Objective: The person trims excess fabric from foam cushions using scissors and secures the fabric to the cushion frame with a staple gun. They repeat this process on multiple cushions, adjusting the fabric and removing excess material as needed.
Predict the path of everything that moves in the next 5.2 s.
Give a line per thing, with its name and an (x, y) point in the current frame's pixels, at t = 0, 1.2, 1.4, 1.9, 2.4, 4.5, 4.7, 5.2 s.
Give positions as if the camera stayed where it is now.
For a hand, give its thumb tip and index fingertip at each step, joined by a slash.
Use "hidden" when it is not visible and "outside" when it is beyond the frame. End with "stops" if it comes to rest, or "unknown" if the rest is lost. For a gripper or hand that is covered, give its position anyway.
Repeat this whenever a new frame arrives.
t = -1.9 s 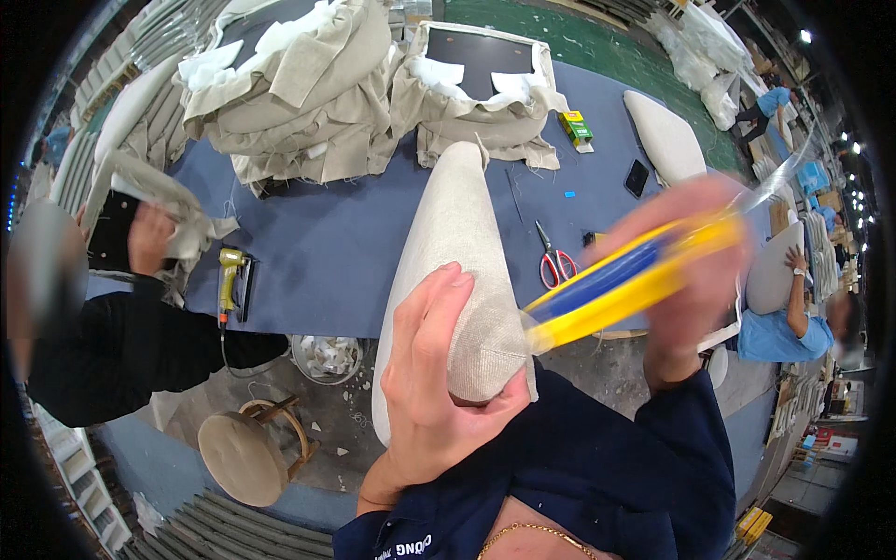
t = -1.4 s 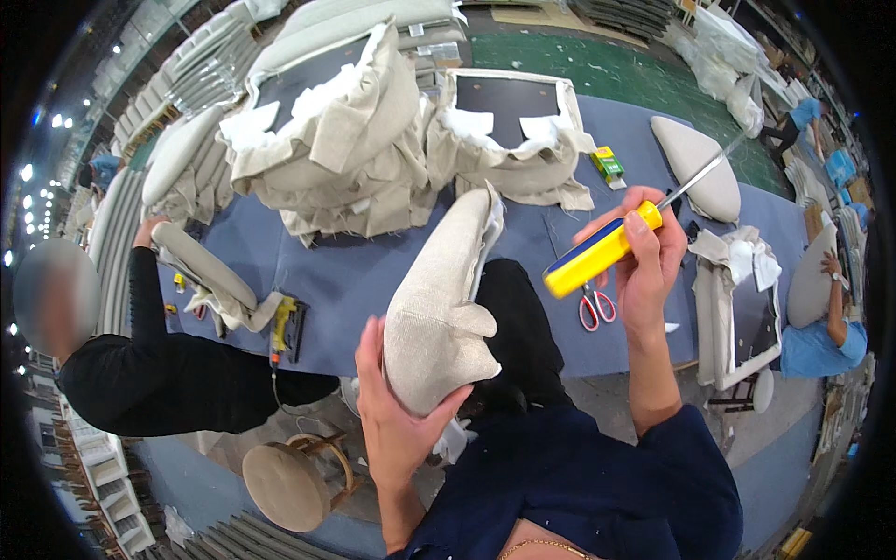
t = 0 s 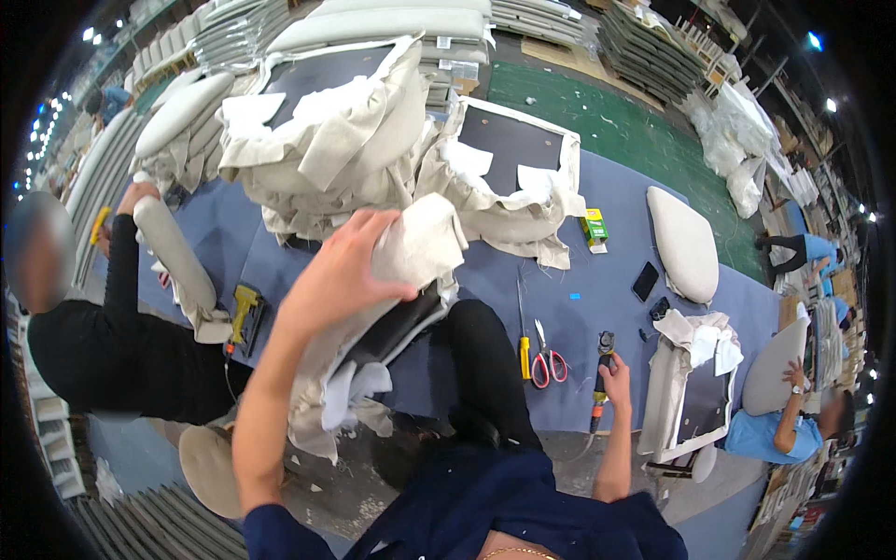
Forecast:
beige fabric-covered seat cushion: (381, 319) (380, 301) (370, 297) (383, 302) (385, 303) (378, 310) (353, 310) (358, 312)
yellow pneumatic staple gun: (603, 364) (484, 271) (457, 258) (473, 243) (463, 242) (433, 291) (454, 287) (434, 270)
left hand: (407, 291)/(393, 214) (408, 182)/(414, 189) (410, 171)/(412, 187) (406, 202)/(408, 177) (406, 208)/(419, 178) (382, 254)/(413, 182) (382, 230)/(386, 198) (372, 248)/(364, 206)
right hand: (594, 370)/(605, 356) (455, 286)/(469, 271) (434, 278)/(450, 262) (442, 257)/(457, 243) (437, 262)/(453, 242) (408, 308)/(421, 287) (423, 303)/(431, 285) (406, 283)/(414, 267)

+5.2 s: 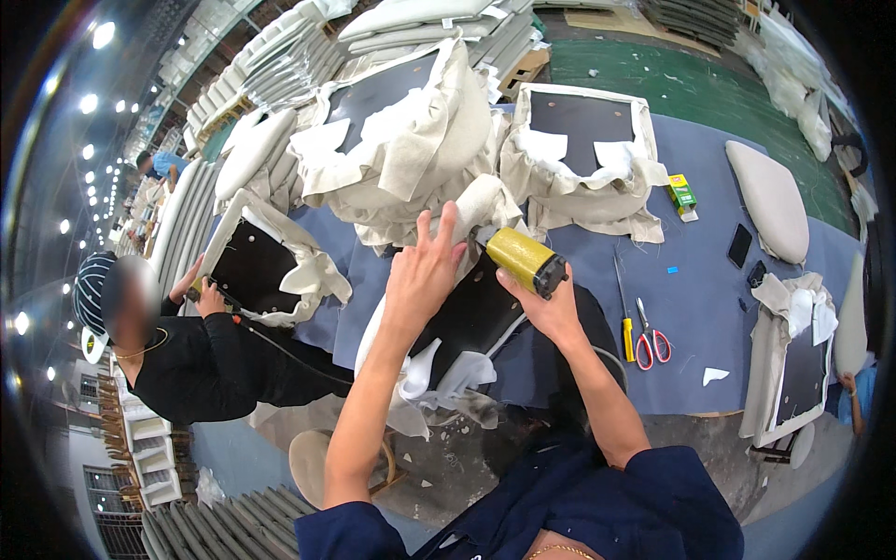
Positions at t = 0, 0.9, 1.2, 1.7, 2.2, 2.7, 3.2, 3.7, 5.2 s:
beige fabric-covered seat cushion: (455, 308) (449, 318) (445, 315) (455, 318) (453, 323) (446, 314) (452, 297) (444, 308) (523, 308)
yellow pneumatic staple gun: (522, 259) (534, 289) (521, 292) (503, 291) (518, 311) (499, 297) (483, 332) (512, 324) (662, 333)
left hand: (461, 246)/(446, 208) (448, 238)/(457, 222) (446, 248)/(442, 232) (442, 276)/(442, 225) (450, 286)/(455, 234) (431, 283)/(420, 241) (418, 311)/(428, 246) (426, 292)/(416, 257) (464, 426)/(424, 381)
right hand: (498, 275)/(504, 259) (502, 313)/(511, 299) (496, 309)/(506, 294) (480, 312)/(492, 292) (491, 334)/(499, 320) (471, 320)/(482, 303) (462, 357)/(475, 329) (474, 344)/(483, 331) (644, 294)/(658, 266)

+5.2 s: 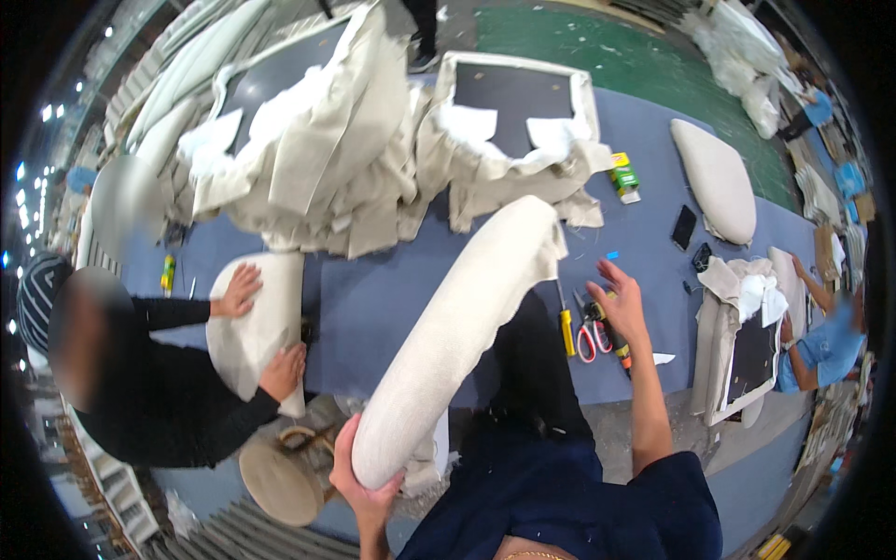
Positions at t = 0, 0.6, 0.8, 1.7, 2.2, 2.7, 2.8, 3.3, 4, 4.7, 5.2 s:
beige fabric-covered seat cushion: (455, 329) (471, 344) (471, 335) (474, 351) (494, 367) (472, 368) (455, 364) (456, 351) (450, 344) (453, 352) (455, 342)
left hand: (408, 467)/(356, 422) (539, 476)/(525, 455) (554, 438)/(534, 426) (548, 415)/(550, 396) (421, 401)/(443, 396) (381, 393)/(405, 381) (368, 401)/(387, 384) (414, 468)/(413, 459) (496, 384)/(513, 359) (382, 358)/(364, 354) (332, 355)/(338, 341)
right hand: (589, 291)/(602, 259) (499, 288)/(504, 202) (513, 246)/(513, 177) (545, 197)/(542, 191) (586, 235)/(557, 219) (610, 209)/(553, 196) (595, 209)/(538, 196) (543, 361)/(544, 353) (528, 311)/(534, 305) (534, 280)/(538, 285) (595, 294)/(575, 278)

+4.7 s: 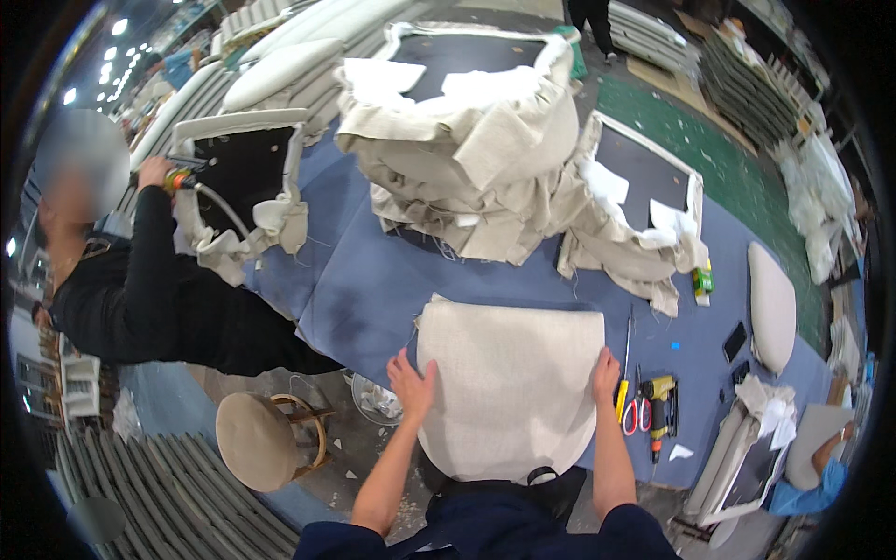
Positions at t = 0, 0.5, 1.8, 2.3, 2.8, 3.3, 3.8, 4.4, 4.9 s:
beige fabric-covered seat cushion: (508, 385) (537, 373) (532, 436) (532, 436) (527, 436) (531, 425) (530, 422) (487, 405) (486, 410)
red-and-white-handled scissors: (637, 407) (637, 407) (637, 407) (649, 383) (595, 506) (560, 512) (556, 513) (567, 502) (573, 501)
left hand: (441, 365)/(421, 354) (407, 340)/(411, 330) (482, 495)/(478, 476) (499, 518)/(500, 504) (559, 474)/(568, 465) (538, 484)/(549, 483) (548, 477)/(569, 463) (559, 474)/(565, 464) (556, 471)/(562, 465)
right hand: (605, 346)/(602, 352) (668, 372)/(652, 354) (615, 429)/(622, 420) (643, 382)/(649, 375) (599, 505)/(573, 508) (566, 509)/(538, 525) (567, 506)/(535, 531) (582, 488)/(555, 510) (589, 485)/(564, 513)

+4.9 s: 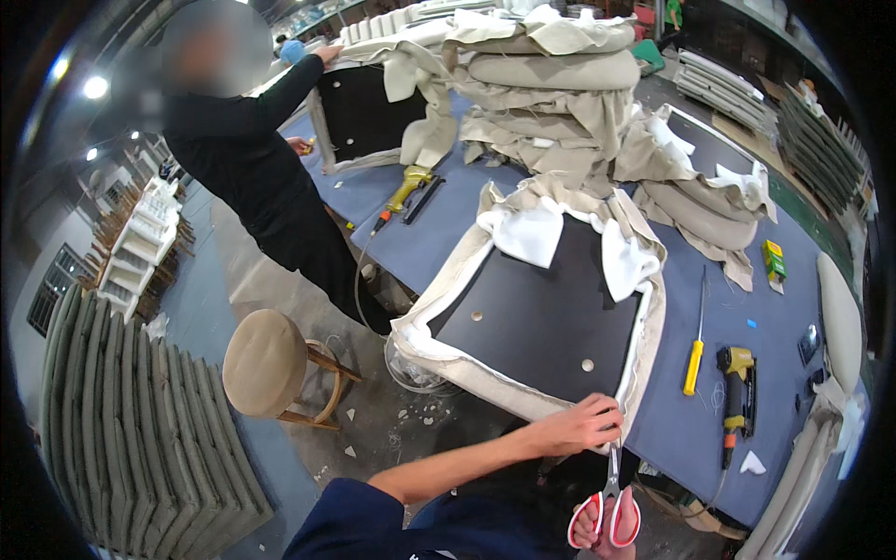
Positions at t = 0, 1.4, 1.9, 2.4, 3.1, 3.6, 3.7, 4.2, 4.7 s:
beige fabric-covered seat cushion: (535, 305) (563, 307) (539, 302) (552, 308) (573, 328) (564, 328) (562, 315) (534, 311) (534, 314)
red-and-white-handled scissors: (610, 498) (618, 465) (635, 453) (648, 478) (609, 493) (627, 454) (632, 441) (642, 441) (698, 418)
small white fabric scrap: hidden hidden hidden hidden (599, 382) (599, 402) (603, 395) (611, 398) (499, 418)
left hand: (601, 440)/(611, 431) (589, 446)/(604, 437) (594, 448)/(601, 440) (592, 441)/(599, 433) (606, 377)/(599, 374) (592, 393)/(595, 397) (593, 400)/(595, 402) (608, 400)/(609, 406) (485, 410)/(488, 409)
right hand: (635, 483)/(595, 515) (631, 435)/(603, 474) (647, 432)/(627, 473) (662, 468)/(626, 493) (606, 491)/(569, 527) (632, 436)/(600, 483) (635, 425)/(608, 474) (656, 416)/(634, 465) (695, 403)/(685, 428)

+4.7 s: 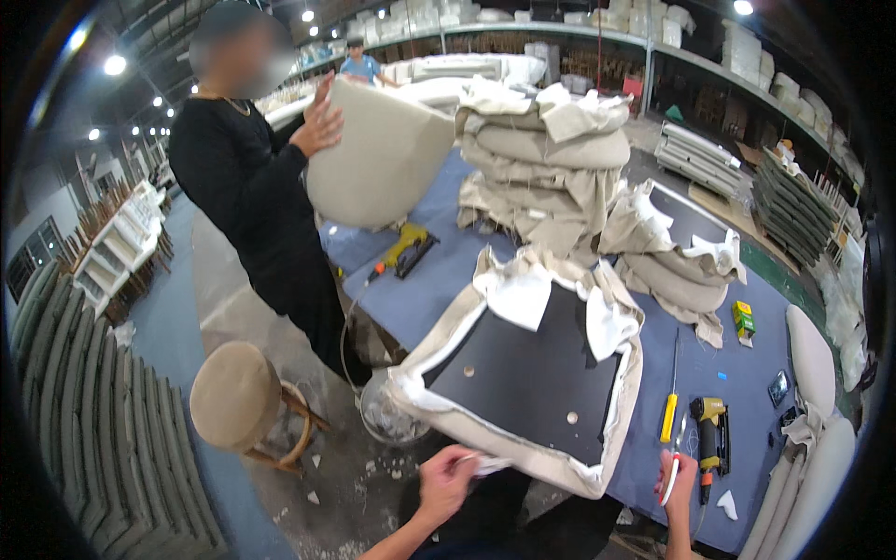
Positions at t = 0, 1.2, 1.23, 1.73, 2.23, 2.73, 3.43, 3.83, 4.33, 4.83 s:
beige fabric-covered seat cushion: (525, 371) (516, 352) (519, 361) (592, 385) (609, 386) (584, 382) (572, 377) (576, 369) (585, 374) (571, 367)
red-and-white-handled scissors: (673, 462) (678, 418) stops
left hand: (475, 458)/(478, 456) (584, 500)/(585, 485) (576, 498)/(578, 482) (601, 461)/(610, 454) (601, 466)/(614, 457) (616, 449)/(617, 443) (608, 446)/(617, 445) (608, 447)/(619, 443) (603, 448)/(617, 447) (611, 440)/(615, 433)
right hand: (669, 450)/(661, 473) (625, 481)/(640, 462) (607, 487)/(621, 466) (596, 467)/(625, 452) (597, 466)/(621, 451) (607, 453)/(619, 446) (609, 455)/(617, 446) (606, 453)/(624, 439) (603, 454)/(617, 443) (611, 452)/(618, 441)

